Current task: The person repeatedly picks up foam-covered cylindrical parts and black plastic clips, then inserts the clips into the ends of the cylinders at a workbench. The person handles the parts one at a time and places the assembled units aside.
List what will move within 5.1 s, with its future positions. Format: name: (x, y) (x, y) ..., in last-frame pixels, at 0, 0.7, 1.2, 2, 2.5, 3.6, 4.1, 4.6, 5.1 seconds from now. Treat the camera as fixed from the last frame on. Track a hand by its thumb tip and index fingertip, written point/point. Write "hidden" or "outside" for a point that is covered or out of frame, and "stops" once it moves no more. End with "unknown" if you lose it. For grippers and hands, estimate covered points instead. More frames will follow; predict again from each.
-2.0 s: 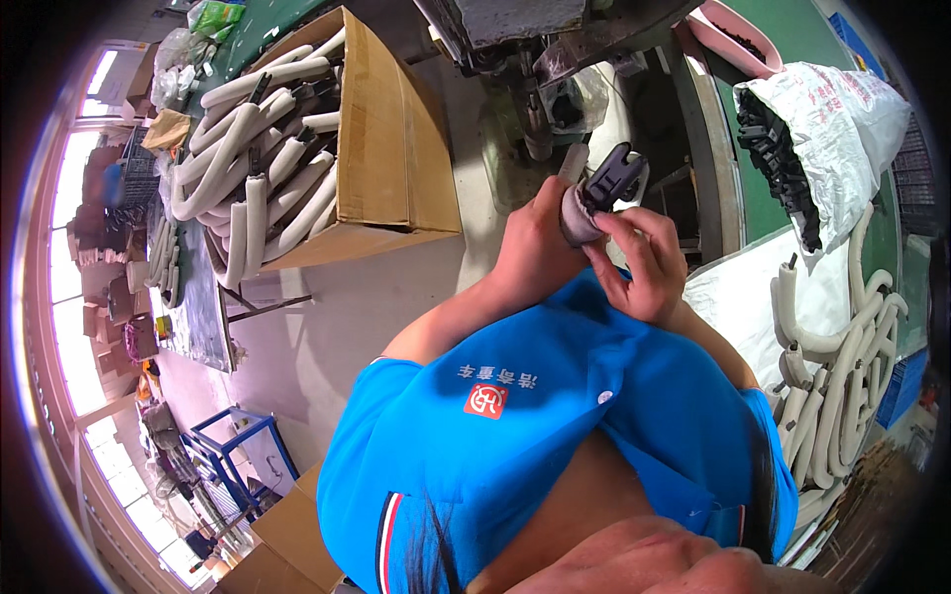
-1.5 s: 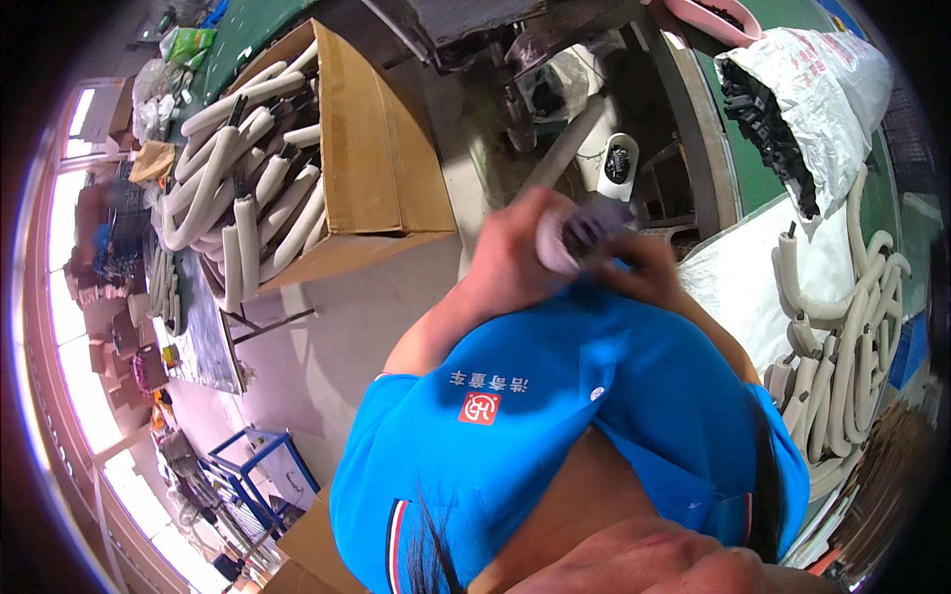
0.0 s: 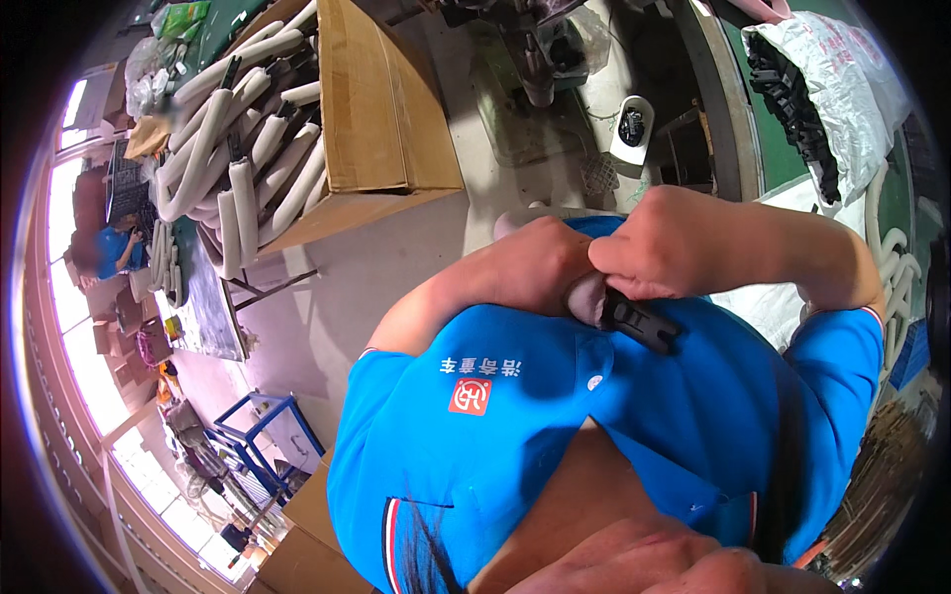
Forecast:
curved grey foam-covered tube: (520, 226) (224, 322) (135, 179) hidden hidden hidden hidden hidden hidden
curved grey foam-covered tube: (826, 291) (826, 291) (826, 291) (826, 291) (675, 217) (561, 186) (526, 180) (474, 116) (530, 92)
black plastic clip: (642, 324) (171, 400) (203, 68) hidden hidden hidden hidden hidden hidden
black plastic clip: hidden hidden hidden hidden hidden (749, 174) (618, 133) (546, 44) (580, 41)
left hand: (594, 311)/(606, 283) (216, 355)/(185, 346) (176, 95)/(177, 92) (431, 209)/(432, 189) (687, 177)/(684, 135) (599, 212)/(594, 169) (538, 203)/(525, 173) (492, 118)/(474, 88) (498, 121)/(483, 87)
right hand: (622, 279)/(642, 263) (661, 126)/(663, 144) (620, 127)/(623, 146) (767, 247)/(793, 236) (761, 163)/(762, 139) (779, 188)/(743, 149) (638, 108)/(619, 115) (552, 22)/(557, 7) (569, 53)/(564, 44)

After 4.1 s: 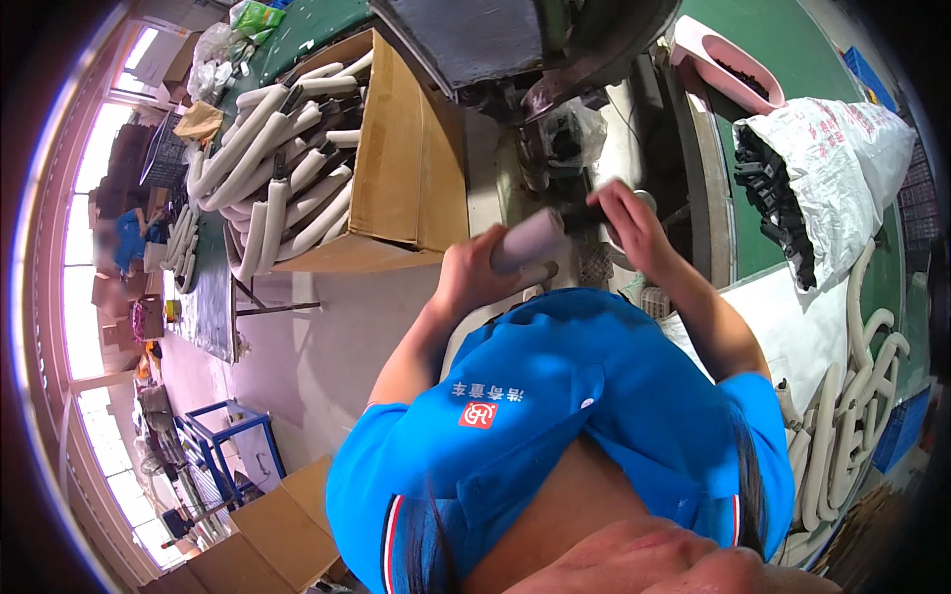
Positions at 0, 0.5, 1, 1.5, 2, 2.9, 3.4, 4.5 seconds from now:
curved grey foam-covered tube: (513, 252) (483, 190) (541, 177) (558, 169) (510, 196) (496, 251) (519, 297) (568, 325)
black plastic clip: (585, 217) (552, 135) (585, 134) (610, 135) (555, 167) (538, 232) (587, 305) hidden
left hand: (513, 270)/(506, 243) (491, 193)/(482, 165) (497, 197)/(492, 166) (498, 190)/(498, 171) (467, 210)/(468, 186) (464, 255)/(473, 227) (522, 307)/(527, 284) (433, 223)/(440, 229)
right hand: (604, 196)/(590, 201) (559, 115)/(567, 102) (579, 144)/(576, 136) (589, 132)/(591, 121) (580, 132)/(577, 125) (550, 177)/(531, 199) (577, 264)/(568, 290) (701, 214)/(690, 210)

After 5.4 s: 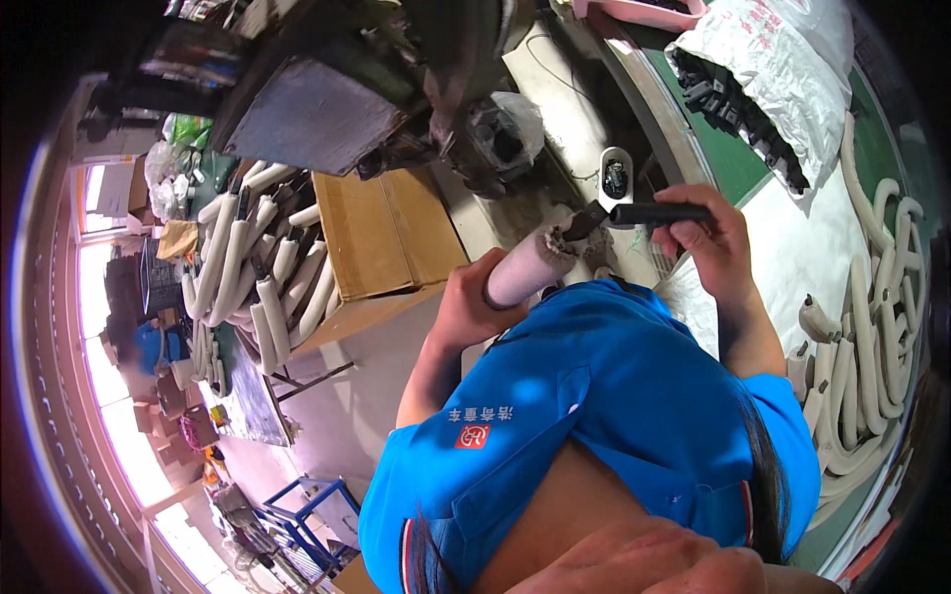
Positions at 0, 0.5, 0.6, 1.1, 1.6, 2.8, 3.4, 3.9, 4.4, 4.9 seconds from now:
curved grey foam-covered tube: (516, 278) (485, 290) (486, 290) (478, 294) (462, 305) (442, 236) (428, 226) (436, 206) (439, 202) (407, 259)
black plastic clip: (657, 215) (601, 209) (595, 206) (575, 204) (532, 208) (490, 157) (486, 173) (500, 158) (506, 156) (470, 195)
left hand: (525, 302)/(518, 271) (498, 314)/(488, 286) (497, 315)/(487, 285) (488, 316)/(477, 285) (470, 330)/(460, 303) (449, 250)/(431, 237) (437, 241)/(429, 224) (431, 230)/(427, 207) (434, 229)/(430, 201) (417, 275)/(407, 247)
right hand: (678, 220)/(661, 193) (626, 189)/(609, 196) (615, 191)/(598, 199) (597, 194)/(581, 199) (546, 189)/(539, 198) (487, 125)/(486, 115) (477, 127)/(481, 107) (493, 120)/(506, 114) (501, 113)/(517, 110) (498, 165)/(491, 186)

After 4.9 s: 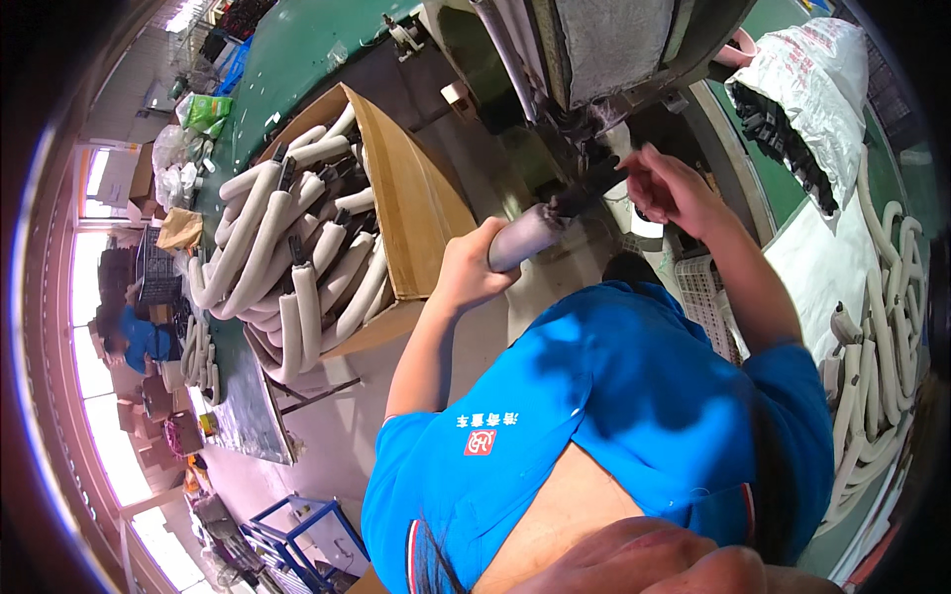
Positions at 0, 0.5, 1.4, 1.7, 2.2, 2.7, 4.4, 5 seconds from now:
curved grey foam-covered tube: (511, 247) (609, 285) (561, 321) (476, 324) (179, 304) (212, 225) hidden hidden
curved grey foam-covered tube: (846, 328) (846, 328) hidden hidden hidden hidden (705, 273) (625, 266)
black plastic clip: (591, 186) (720, 286) (692, 326) (524, 326) (260, 195) hidden hidden hidden
left hand: (521, 266)/(512, 233) (607, 311)/(613, 277) (634, 349)/(627, 323) (514, 327)/(488, 318) (227, 261)/(214, 254) (247, 184)/(238, 172) (707, 296)/(707, 239) (653, 283)/(649, 244)
right hand: (639, 157)/(619, 179) (756, 249)/(747, 288) (679, 307)/(686, 326) (692, 214)/(688, 251) (658, 197)/(664, 227) (722, 231)/(718, 246) (799, 182)/(804, 185) (765, 221)/(735, 211)

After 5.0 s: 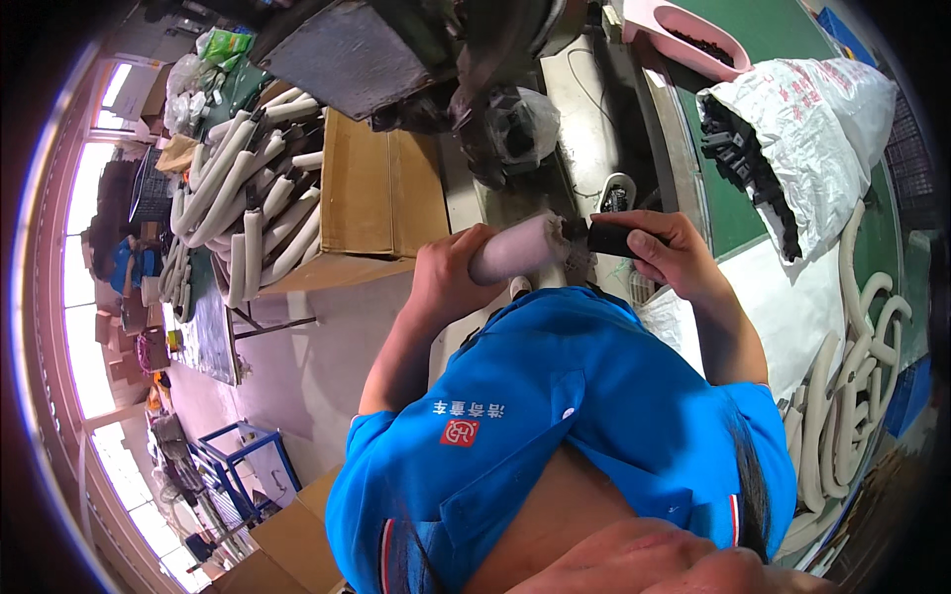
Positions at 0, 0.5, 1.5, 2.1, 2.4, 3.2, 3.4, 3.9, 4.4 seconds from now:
curved grey foam-covered tube: (498, 257) (467, 279) (425, 200) (408, 229) (407, 236) (416, 216) (420, 206) (431, 170) (436, 172)
black plastic clip: (621, 239) (537, 253) (494, 160) (472, 180) (467, 182) (482, 177) (486, 174) (509, 141) (507, 144)
left hand: (500, 278)/(498, 240) (471, 297)/(466, 271) (419, 221)/(419, 192) (411, 250)/(406, 230) (409, 254)/(404, 235) (417, 230)/(410, 213) (420, 218)/(415, 200) (425, 190)/(421, 158) (434, 196)/(436, 167)
right hand: (626, 236)/(597, 220) (534, 213)/(532, 235) (525, 127)/(520, 124) (526, 120)/(520, 107) (482, 129)/(483, 133) (489, 135)/(510, 161) (492, 140)/(515, 169) (505, 112)/(514, 99) (509, 113)/(521, 138)

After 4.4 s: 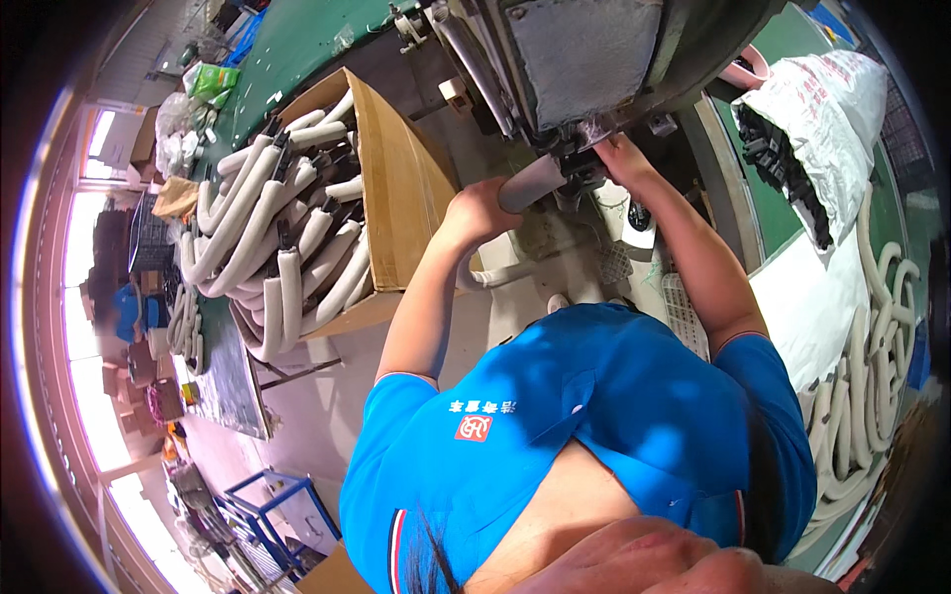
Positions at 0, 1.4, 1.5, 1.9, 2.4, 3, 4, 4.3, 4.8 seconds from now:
curved grey foam-covered tube: (513, 193) (506, 321) (522, 331) (583, 272) (633, 309) (659, 265) (586, 325) (587, 311) (502, 213)
black plastic clip: (582, 162) (587, 320) (596, 325) (625, 254) (535, 210) hidden hidden hidden hidden
black plastic clip: hidden hidden hidden hidden hidden hidden (707, 303) (655, 258) (570, 160)
left hand: (518, 219)/(511, 189) (495, 328)/(493, 307) (514, 337)/(509, 317) (577, 291)/(570, 267) (560, 269)/(538, 248) (665, 285)/(653, 256) (623, 352)/(619, 327) (593, 331)/(586, 300) (516, 235)/(505, 197)
right hand: (587, 130)/(592, 156) (574, 297)/(602, 323) (576, 306)/(597, 332) (707, 230)/(694, 235) (673, 290)/(666, 274) (791, 192)/(791, 184) (711, 270)/(696, 285) (654, 215)/(652, 239) (590, 125)/(584, 136)

